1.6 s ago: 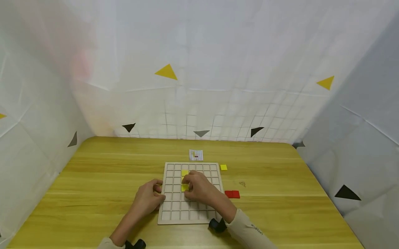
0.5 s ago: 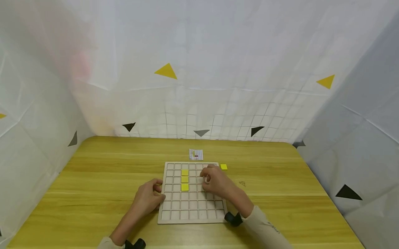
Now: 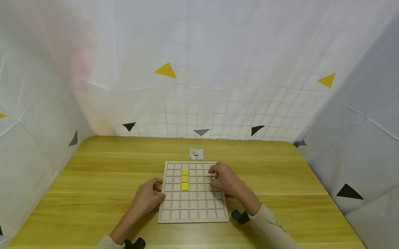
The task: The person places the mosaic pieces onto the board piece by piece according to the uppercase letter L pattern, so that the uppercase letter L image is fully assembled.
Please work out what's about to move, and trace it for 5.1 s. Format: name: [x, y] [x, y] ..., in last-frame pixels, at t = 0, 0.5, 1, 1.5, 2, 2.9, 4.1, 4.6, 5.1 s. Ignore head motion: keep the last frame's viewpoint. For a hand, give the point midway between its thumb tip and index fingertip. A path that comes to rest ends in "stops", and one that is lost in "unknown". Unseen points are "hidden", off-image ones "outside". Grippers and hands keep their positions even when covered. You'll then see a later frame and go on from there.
right hand: [214, 178] [222, 175] [226, 173] [227, 168] [226, 167] [226, 169] [227, 169] [227, 172] [223, 174]

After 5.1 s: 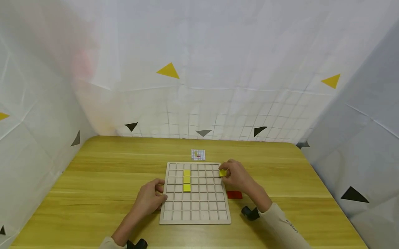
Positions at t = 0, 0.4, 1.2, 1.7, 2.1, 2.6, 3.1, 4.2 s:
yellow square tile: [223, 173] [221, 174] [215, 178] [211, 181] [208, 182] [205, 185] [200, 189] [192, 193]
right hand: [225, 175] [224, 176] [217, 180] [214, 183] [210, 184] [207, 187] [203, 192] [194, 196]

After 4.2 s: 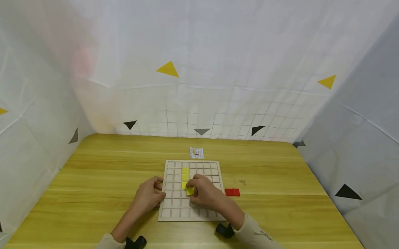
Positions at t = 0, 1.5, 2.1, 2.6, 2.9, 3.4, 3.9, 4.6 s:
right hand: [193, 193] [191, 194] [209, 191] [226, 190] [234, 191] [238, 193] [240, 192] [234, 191]

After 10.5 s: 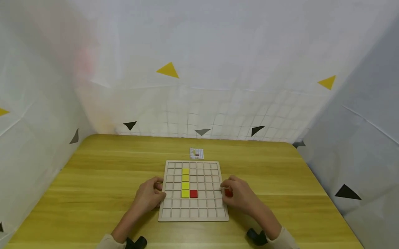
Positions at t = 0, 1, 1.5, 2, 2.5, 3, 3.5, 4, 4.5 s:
red square tile: [229, 192] [229, 192] [227, 191] [219, 191] [212, 191] [205, 192] [203, 192] stops
right hand: [227, 193] [232, 194] [229, 193] [221, 193] [213, 194] [206, 194] [204, 194] [206, 194] [229, 182]

